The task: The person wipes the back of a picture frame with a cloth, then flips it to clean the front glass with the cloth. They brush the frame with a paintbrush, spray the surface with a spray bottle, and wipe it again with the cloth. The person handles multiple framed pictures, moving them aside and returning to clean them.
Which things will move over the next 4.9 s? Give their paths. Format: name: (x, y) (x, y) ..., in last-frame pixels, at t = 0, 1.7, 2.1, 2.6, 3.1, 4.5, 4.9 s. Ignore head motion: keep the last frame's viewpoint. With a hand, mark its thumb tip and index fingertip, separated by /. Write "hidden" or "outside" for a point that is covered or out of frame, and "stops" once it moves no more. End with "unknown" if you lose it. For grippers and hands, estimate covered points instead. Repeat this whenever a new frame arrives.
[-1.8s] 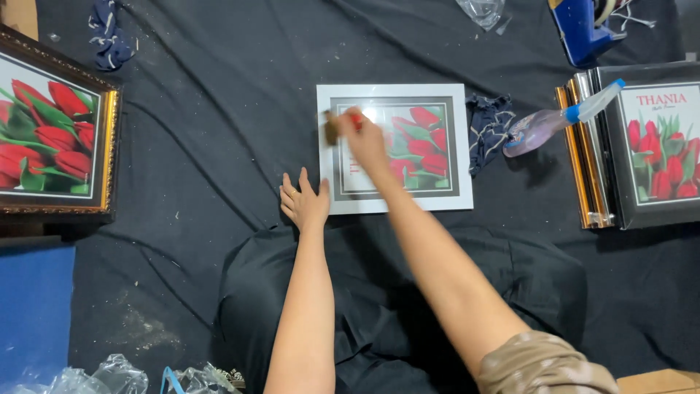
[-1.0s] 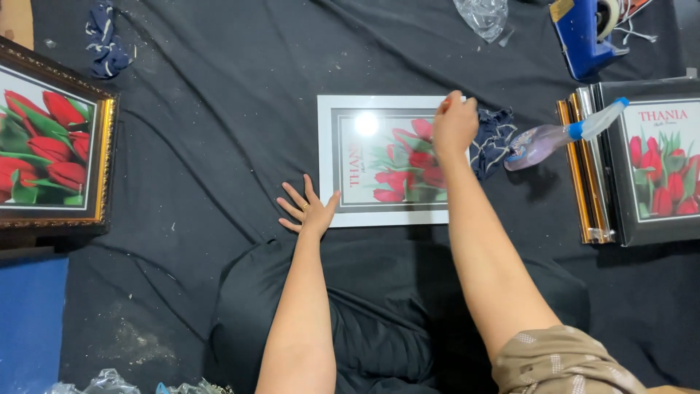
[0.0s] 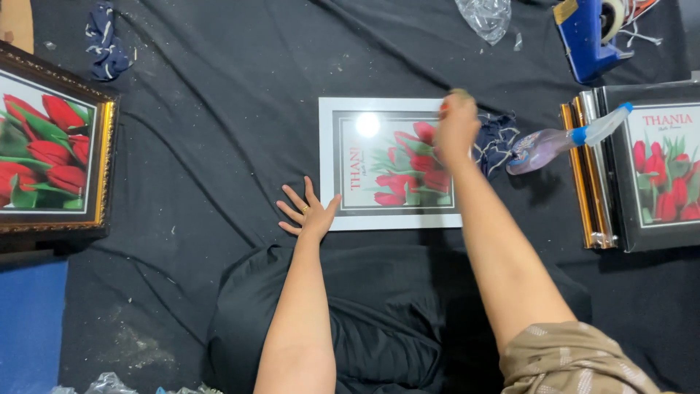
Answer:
paintbrush with red-tipped wooden handle: (451, 102) hidden hidden (320, 111) (451, 79) (341, 135) (382, 161)
left hand: (338, 195)/(305, 179) (338, 192)/(307, 178) (339, 193)/(306, 179) (335, 195)/(306, 181) (338, 195)/(306, 181) (327, 186)/(304, 178) (326, 184)/(306, 177)
right hand: (451, 113)/(445, 110) (343, 97)/(351, 101) (322, 94)/(339, 106) (322, 96)/(325, 94) (445, 85)/(454, 75) (355, 124)/(355, 123) (384, 167)/(378, 167)

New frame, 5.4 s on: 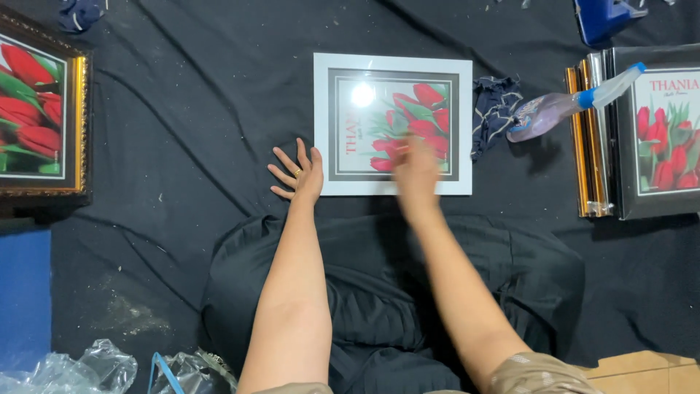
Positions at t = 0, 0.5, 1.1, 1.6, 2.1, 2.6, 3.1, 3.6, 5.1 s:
paintbrush with red-tipped wooden handle: (405, 149) (428, 173) (354, 178) (465, 179) (482, 39) (438, 106) (391, 151) (359, 151) (330, 121)
left hand: (316, 150)/(299, 142) (300, 143)/(296, 144) (272, 151)/(283, 147) (295, 150)/(293, 150) (308, 167)/(291, 160) (309, 162)/(290, 152) (309, 165)/(287, 154) (302, 155)/(288, 153) (286, 170)/(292, 151)
right hand: (406, 149)/(399, 149) (430, 179)/(428, 177) (352, 185)/(351, 176) (468, 170)/(471, 163) (488, 46)/(492, 41) (449, 84)/(454, 82) (391, 129)/(389, 126) (354, 126)/(358, 125) (316, 100)/(322, 96)

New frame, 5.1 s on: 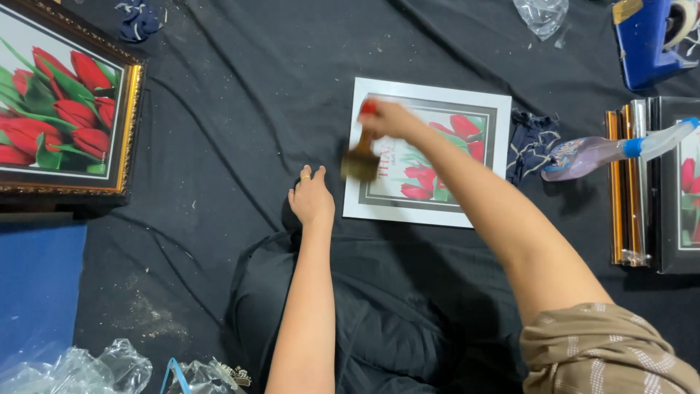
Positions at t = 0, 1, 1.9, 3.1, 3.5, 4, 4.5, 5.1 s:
paintbrush with red-tipped wooden handle: (364, 146) (421, 204) (391, 215) (452, 196) (470, 185) (388, 160) (363, 152) (405, 141)
left hand: (314, 188)/(321, 169) (427, 223)/(421, 192) (394, 206)/(390, 205) (456, 190)/(449, 186) (479, 177)/(470, 174) (395, 151)/(389, 157) (370, 147)/(368, 147) (416, 134)/(408, 138)
right hand: (353, 124)/(359, 120) (410, 212)/(415, 199) (537, 197)/(519, 198) (548, 190)/(529, 190) (537, 185)/(525, 184) (518, 181)/(512, 182) (507, 181)/(506, 181) (505, 183)/(508, 180)

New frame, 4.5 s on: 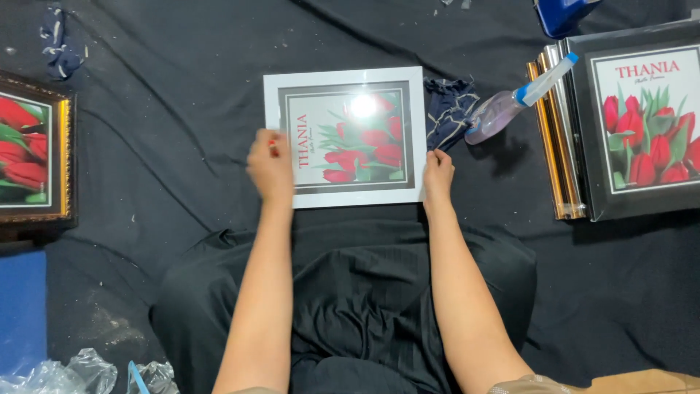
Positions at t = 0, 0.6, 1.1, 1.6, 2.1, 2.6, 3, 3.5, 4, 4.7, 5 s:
paintbrush with red-tipped wooden handle: (273, 146) (315, 129) (387, 123) (367, 101) (309, 73) (346, 122) (302, 165) (309, 166) (320, 172) stops
left hand: (278, 140)/(277, 140) (322, 121)/(319, 126) (386, 113)/(381, 114) (377, 94)/(371, 95) (316, 78)/(314, 73) (344, 115)/(341, 114) (275, 161)/(288, 165) (285, 161)/(297, 165) (317, 179)/(332, 189) (336, 172)/(343, 177) (291, 161)/(300, 162)
right hand: (432, 153)/(437, 153) (430, 155)/(438, 152) (426, 160)/(437, 153) (419, 164)/(437, 153) (413, 165)/(436, 153) (436, 147)/(443, 141) (427, 105)/(433, 91) (446, 90)/(444, 95) (422, 119)/(419, 120) (389, 167)/(387, 167) (332, 194)/(329, 196)

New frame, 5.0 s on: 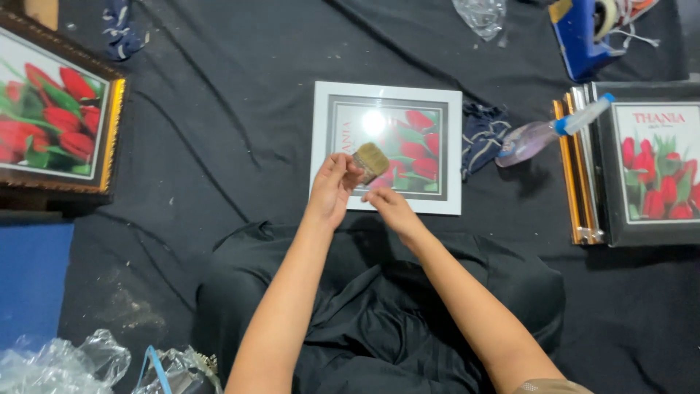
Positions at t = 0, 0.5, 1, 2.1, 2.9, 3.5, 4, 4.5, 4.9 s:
paintbrush with red-tipped wooden handle: (362, 167) (362, 167) (362, 167) (374, 188) (359, 130) (394, 124) (369, 106) (412, 81) (405, 79)
left hand: (342, 157)/(348, 159) (222, 209)/(207, 168) (185, 179)/(146, 138) (377, 185)/(362, 189) (367, 135)/(365, 132) (404, 125)/(399, 128) (372, 107)/(371, 108) (415, 87)/(412, 85) (411, 81)/(411, 84)
right hand: (368, 194)/(363, 196) (318, 214)/(320, 208) (335, 204)/(329, 197) (458, 174)/(456, 172) (455, 163)/(469, 157) (447, 162)/(458, 153) (446, 168)/(458, 153) stops

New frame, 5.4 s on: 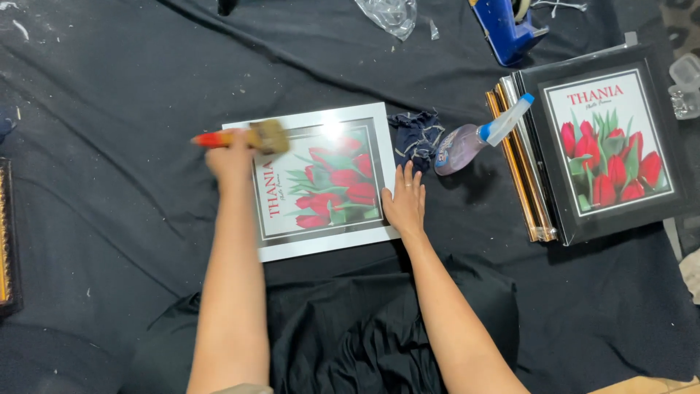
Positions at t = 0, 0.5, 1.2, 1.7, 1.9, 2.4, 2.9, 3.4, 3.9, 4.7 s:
paintbrush with red-tipped wooden handle: (247, 138) (227, 132) (291, 169) (346, 193) (242, 204) (230, 226) (233, 244) (233, 138) (237, 178) (266, 114)
left hand: (239, 135)/(236, 135) (228, 129)/(218, 134) (294, 165)/(287, 168) (348, 191)/(339, 193) (251, 199)/(248, 200) (239, 221)/(233, 230) (243, 244)/(233, 238) (239, 135)/(230, 132) (245, 178)/(238, 177) (275, 125)/(272, 120)

